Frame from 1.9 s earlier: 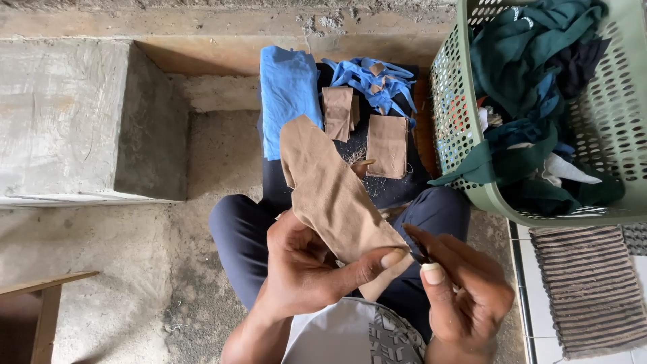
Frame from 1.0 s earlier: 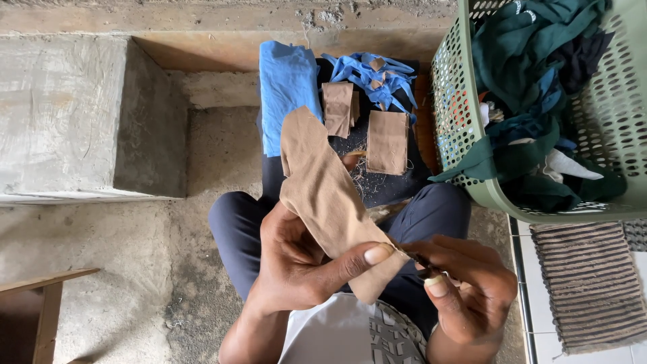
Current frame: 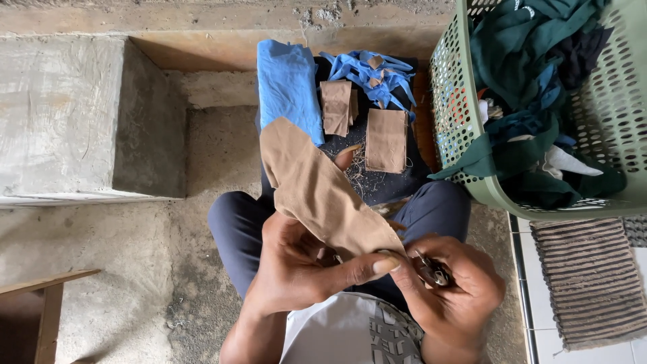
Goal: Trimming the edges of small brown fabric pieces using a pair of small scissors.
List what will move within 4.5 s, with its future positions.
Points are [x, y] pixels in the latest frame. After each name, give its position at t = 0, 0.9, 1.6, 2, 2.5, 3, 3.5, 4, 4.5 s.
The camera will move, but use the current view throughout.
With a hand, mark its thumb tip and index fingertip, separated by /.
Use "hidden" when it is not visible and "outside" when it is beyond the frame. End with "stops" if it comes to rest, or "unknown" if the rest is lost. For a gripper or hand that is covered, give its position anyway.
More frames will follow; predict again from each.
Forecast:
long brown fabric piece: [326, 198] [343, 211] [344, 211] [342, 213] [344, 211] [321, 208] [341, 211] [361, 198] [363, 193]
small black scissors: [433, 269] [414, 267] [419, 266] [419, 266] [422, 263] [430, 268] [443, 272] [459, 248] [447, 242]
left hand: [384, 269]/[351, 162] [379, 267]/[364, 187] [383, 265]/[363, 186] [385, 264]/[364, 189] [388, 265]/[367, 189] [372, 255]/[361, 242] [379, 264]/[360, 249] [370, 235]/[370, 221] [372, 225]/[373, 204]
right hand: [395, 264]/[407, 255] [417, 285]/[404, 251] [414, 274]/[417, 246] [415, 274]/[418, 250] [418, 271]/[424, 249] [432, 287]/[423, 260] [398, 269]/[407, 264] [421, 241]/[424, 236] [412, 244]/[415, 231]

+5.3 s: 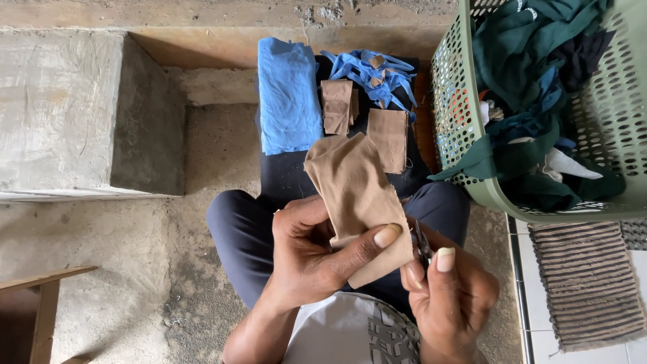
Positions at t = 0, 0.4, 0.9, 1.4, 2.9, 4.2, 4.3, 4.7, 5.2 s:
long brown fabric piece: [361, 200] [360, 197] [357, 195] [358, 197] [363, 197] [357, 187] [358, 187] [353, 189] [378, 193]
small black scissors: [423, 247] [423, 254] [423, 251] [424, 249] [442, 261] [446, 243] [446, 237] [465, 226] [455, 219]
left hand: [384, 238]/[365, 244] [390, 236]/[360, 251] [395, 235]/[363, 252] [396, 234]/[369, 249] [386, 238]/[380, 229] [385, 226]/[382, 228] [386, 227]/[388, 222] [384, 228]/[382, 224] [398, 249]/[388, 217]
right hand: [437, 259]/[406, 233] [432, 262]/[409, 279] [428, 258]/[422, 293] [430, 253]/[411, 286] [413, 253]/[414, 255] [411, 236]/[414, 226] [406, 237]/[416, 213] [428, 216]/[425, 217] [417, 213]/[418, 217]

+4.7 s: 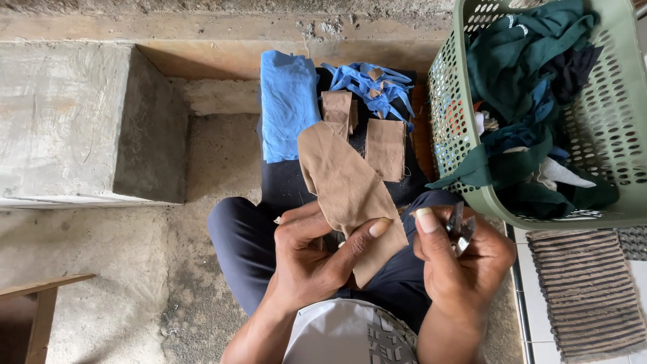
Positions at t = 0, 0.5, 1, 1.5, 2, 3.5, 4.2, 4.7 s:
long brown fabric piece: [351, 194] [375, 198] [353, 208] [361, 216] [355, 219] [359, 221] [365, 219] [367, 217]
small black scissors: [459, 230] [449, 223] [458, 246] [444, 262] [427, 262] [435, 269] [425, 263] [428, 256]
left hand: [382, 232]/[379, 228] [395, 252]/[385, 221] [375, 245]/[368, 218] [388, 255]/[366, 200] [385, 277]/[360, 228] [394, 277]/[368, 231] [399, 279]/[377, 236] [401, 275]/[380, 231]
right hand: [424, 221]/[421, 221] [413, 217]/[414, 222] [427, 250]/[439, 219] [427, 271]/[438, 235] [422, 269]/[433, 246] [436, 276]/[438, 249] [426, 271]/[431, 247] [429, 264]/[435, 246]

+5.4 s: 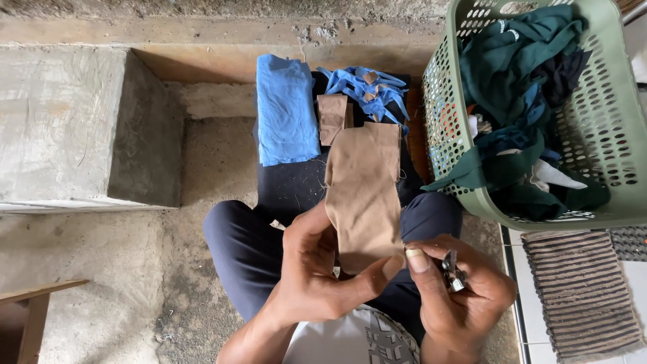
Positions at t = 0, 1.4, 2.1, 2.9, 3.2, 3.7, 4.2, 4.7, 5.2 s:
long brown fabric piece: [364, 199] [358, 211] [362, 217] [361, 218] [365, 221] [360, 211] stops
small black scissors: [452, 272] [415, 253] [420, 257] [424, 261] [421, 263] [420, 258] [417, 267] stops
left hand: [389, 269]/[376, 240] [387, 258]/[377, 253] [394, 260]/[384, 255] [388, 254]/[376, 246] [388, 257]/[378, 234] [388, 253]/[377, 229] [385, 255]/[370, 227] [384, 253]/[369, 226] [385, 253]/[368, 231]
right hand: [414, 255]/[416, 252] [416, 263]/[419, 238] [421, 268]/[422, 243] [425, 271]/[419, 245] [423, 275]/[419, 246] [420, 267]/[423, 243] [416, 272]/[426, 252] stops

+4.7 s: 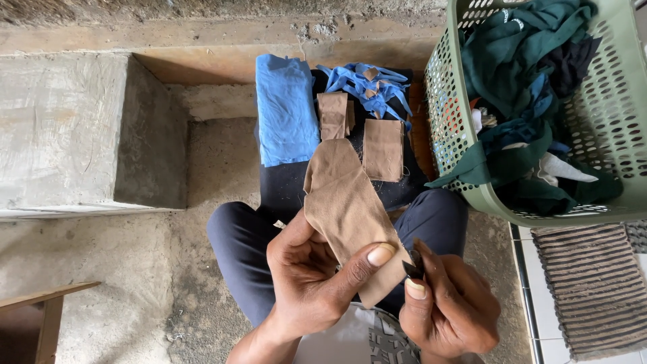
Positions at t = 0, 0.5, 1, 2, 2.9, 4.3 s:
left hand: [377, 257]/[361, 229] [377, 257]/[360, 235] [377, 264]/[357, 239] [380, 270]/[359, 244] [384, 270]/[367, 262] [389, 271]/[369, 253]

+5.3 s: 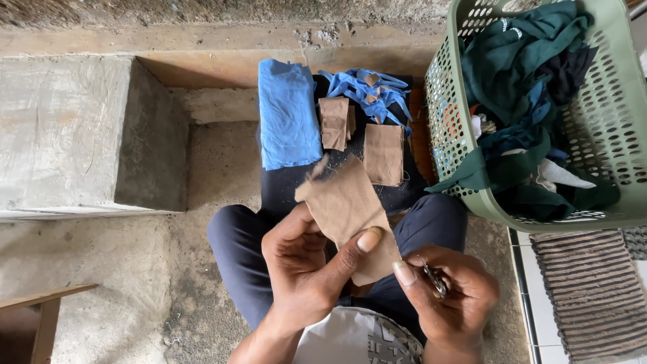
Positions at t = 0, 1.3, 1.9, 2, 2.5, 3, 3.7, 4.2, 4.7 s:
long brown fabric piece: [352, 214] [353, 203] [352, 205] [354, 208] [357, 208] [353, 206] [362, 199] stops
small black scissors: [436, 281] [443, 275] [416, 259] stops
left hand: [368, 246]/[355, 214] [383, 252]/[368, 208] [384, 262]/[365, 208] [385, 264]/[368, 206] [388, 263]/[369, 203] [388, 265]/[367, 202] [394, 267]/[375, 212] stops
right hand: [405, 272]/[412, 265] [438, 285]/[431, 238] [414, 265]/[424, 245] [415, 264]/[423, 245] [417, 263]/[424, 248] [419, 264]/[424, 247] stops

